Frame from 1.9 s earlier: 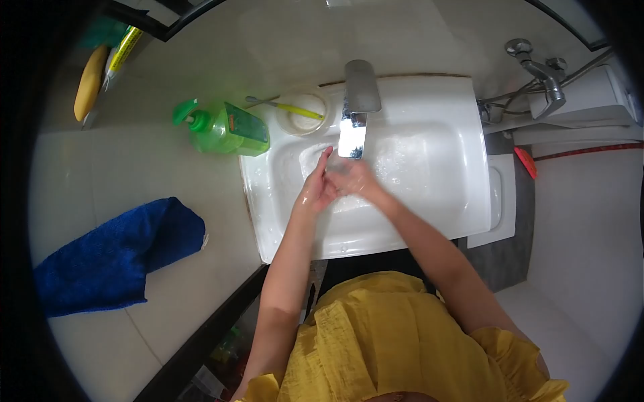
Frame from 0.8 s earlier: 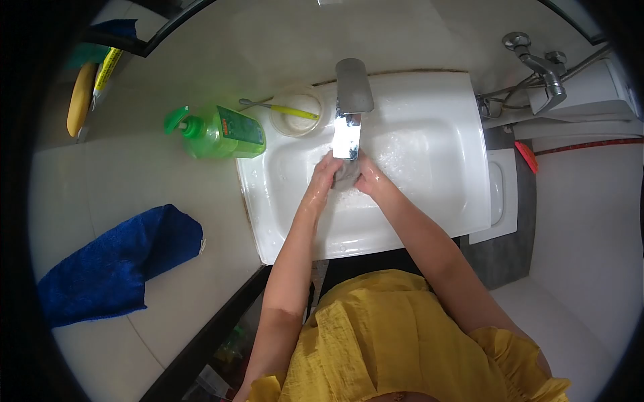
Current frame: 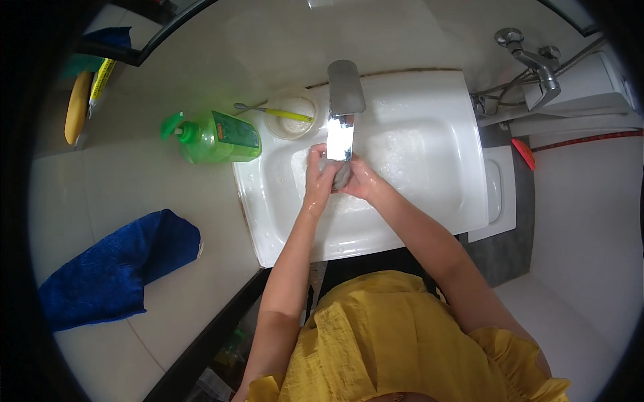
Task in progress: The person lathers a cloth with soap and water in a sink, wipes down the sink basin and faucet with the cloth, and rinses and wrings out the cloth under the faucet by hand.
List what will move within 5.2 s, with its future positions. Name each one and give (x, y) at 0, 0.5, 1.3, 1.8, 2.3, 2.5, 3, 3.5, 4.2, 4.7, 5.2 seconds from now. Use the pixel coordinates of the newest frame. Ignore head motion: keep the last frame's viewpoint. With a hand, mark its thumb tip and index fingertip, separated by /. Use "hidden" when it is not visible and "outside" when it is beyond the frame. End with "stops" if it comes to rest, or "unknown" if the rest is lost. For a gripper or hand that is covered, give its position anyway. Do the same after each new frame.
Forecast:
grey cloth: (340, 174) (346, 165) (359, 187) (341, 178) (325, 169) (320, 181) (265, 180) (287, 235) (459, 177) (365, 125) (347, 182)
left hand: (336, 162)/(330, 145) (341, 149)/(355, 146) (368, 199)/(369, 201) (354, 190)/(358, 186) (315, 171)/(306, 165) (303, 185)/(297, 173) (247, 193)/(243, 183) (284, 267)/(275, 252) (463, 191)/(462, 174) (374, 148)/(362, 143) (324, 184)/(317, 182)
right hand: (336, 152)/(327, 154) (330, 197)/(320, 186) (317, 176)/(319, 183) (317, 165)/(323, 172) (359, 155)/(355, 144) (337, 164)/(336, 155) (266, 207)/(254, 196) (306, 260)/(299, 259) (484, 177)/(480, 176) (369, 104)/(364, 101) (379, 161)/(370, 154)

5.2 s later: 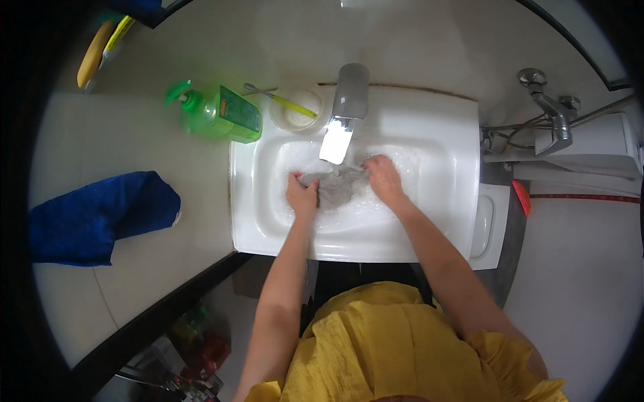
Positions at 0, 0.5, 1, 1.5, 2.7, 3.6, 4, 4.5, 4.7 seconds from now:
grey cloth: (337, 186) (346, 173) (332, 170) (344, 184) (344, 174) (330, 186) (345, 174) (318, 188) (317, 191)
left hand: (315, 182)/(308, 179) (336, 178)/(322, 175) (337, 168)/(338, 165) (339, 198)/(335, 186) (332, 182)/(326, 180) (273, 201)/(276, 199) (331, 192)/(323, 168) (313, 161)/(332, 167) (317, 168)/(331, 167)
right hand: (374, 173)/(366, 163) (354, 180)/(364, 165) (323, 169)/(330, 172) (353, 190)/(352, 176) (363, 173)/(374, 158) (398, 164)/(411, 164) (368, 177)/(368, 163) (315, 193)/(320, 180) (299, 201)/(305, 195)

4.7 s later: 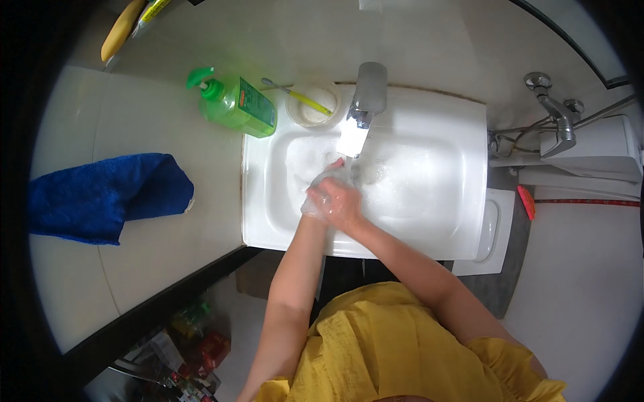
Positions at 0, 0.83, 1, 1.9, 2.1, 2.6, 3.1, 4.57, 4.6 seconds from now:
grey cloth: (330, 186) (332, 176) (340, 174) (345, 135) (352, 158) (330, 168) (348, 168) (338, 172) (338, 172)
left hand: (331, 164)/(344, 163) (326, 155)/(340, 157) (336, 151)/(347, 151) (356, 161)/(358, 147) (344, 168)/(348, 157) (331, 156)/(346, 153) (334, 147)/(340, 148) (323, 158)/(331, 156) (323, 158)/(331, 156)
right hand: (313, 194)/(319, 189) (319, 182)/(323, 170) (335, 160)/(338, 154) (347, 162)/(335, 145) (352, 191)/(339, 181) (339, 173)/(335, 154) (371, 180)/(367, 170) (375, 188)/(375, 184) (376, 188)/(375, 184)

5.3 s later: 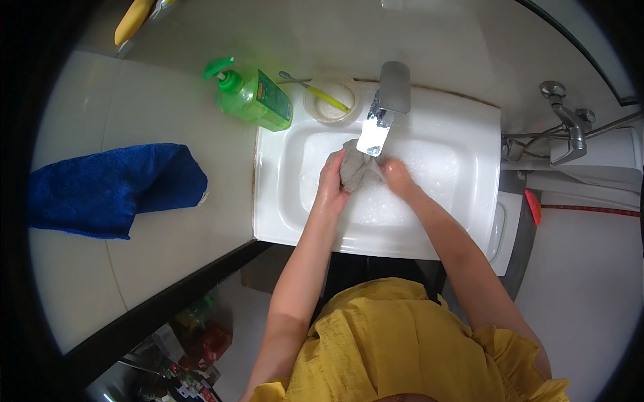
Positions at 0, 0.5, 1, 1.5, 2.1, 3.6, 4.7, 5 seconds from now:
grey cloth: (357, 167) (363, 166) (375, 159) (367, 157) (357, 154) hidden (384, 153) (359, 164)
left hand: (341, 151)/(350, 150) (346, 141)/(342, 145) (370, 135)/(366, 130) (368, 165)/(371, 165) (353, 160)/(344, 146) (383, 191)/(383, 188) (368, 163)/(365, 143) (348, 162)/(359, 148)
right hand: (383, 171)/(383, 167) (370, 137)/(364, 134) (387, 137)/(380, 130) (341, 145)/(334, 152) (354, 138)/(357, 133) (343, 152)/(348, 160) (392, 141)/(392, 127) (355, 156)/(360, 139)

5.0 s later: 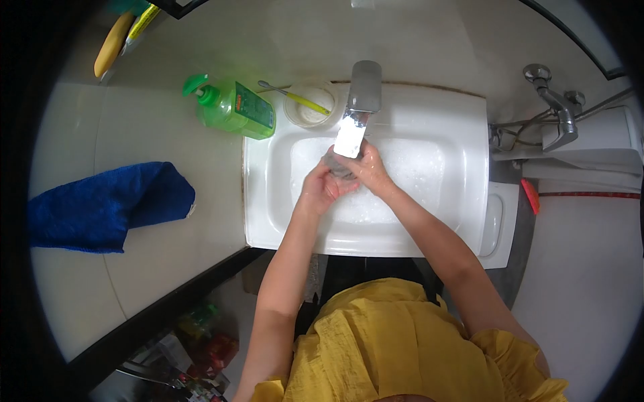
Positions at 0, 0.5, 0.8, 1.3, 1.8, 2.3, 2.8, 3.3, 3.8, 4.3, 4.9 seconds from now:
grey cloth: (341, 166) (337, 163) (365, 152) (379, 122) (383, 120) (351, 169) (364, 158) (359, 170) (374, 120) (336, 186) (344, 174)
left hand: (330, 164)/(341, 150) (337, 153)/(326, 140) (350, 153)/(343, 142) (369, 137)/(371, 124) (371, 131)/(382, 122) (339, 167)/(352, 160) (327, 145)/(323, 135) (364, 133)/(363, 125) (344, 158)/(348, 144) (337, 153)/(356, 150) (330, 150)/(355, 153)
right hand: (335, 159)/(340, 141) (347, 141)/(348, 135) (367, 140)/(370, 135) (368, 120)/(373, 102) (345, 136)/(334, 126) (345, 177)/(342, 169) (377, 130)/(363, 128) (378, 136)/(363, 137) (360, 108)/(374, 89) (332, 185)/(333, 171) (334, 152)/(338, 139)

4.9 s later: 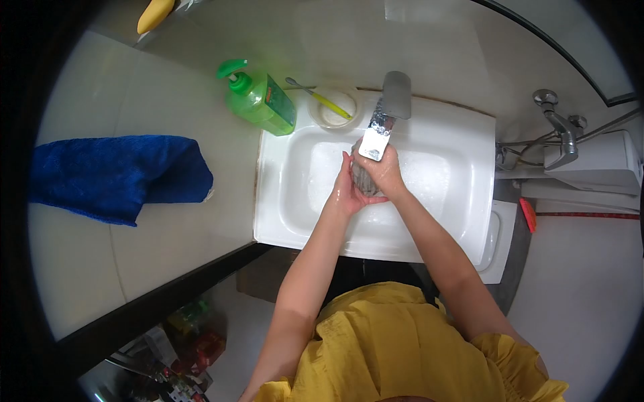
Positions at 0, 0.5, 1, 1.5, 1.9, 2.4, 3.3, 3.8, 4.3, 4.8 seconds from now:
grey cloth: (363, 176) (378, 168) (361, 177) (369, 174) (363, 184) (368, 162) (388, 195) (455, 203) (441, 208) (430, 212)
left hand: (352, 152)/(374, 158) (361, 141)/(366, 139) (349, 164)/(360, 160) (354, 162)/(358, 155) (357, 168)/(361, 160) (358, 160)/(362, 151) (386, 175)/(389, 176) (459, 190)/(456, 185) (487, 234)/(486, 236) (440, 237)/(438, 234)
right hand: (357, 154)/(361, 142) (387, 120)/(380, 117) (352, 165)/(355, 151) (395, 107)/(377, 109) (369, 154)/(363, 142) (356, 166)/(348, 168) (396, 168)/(394, 159) (470, 194)/(472, 191) (471, 184)/(461, 186) (415, 192)/(418, 204)

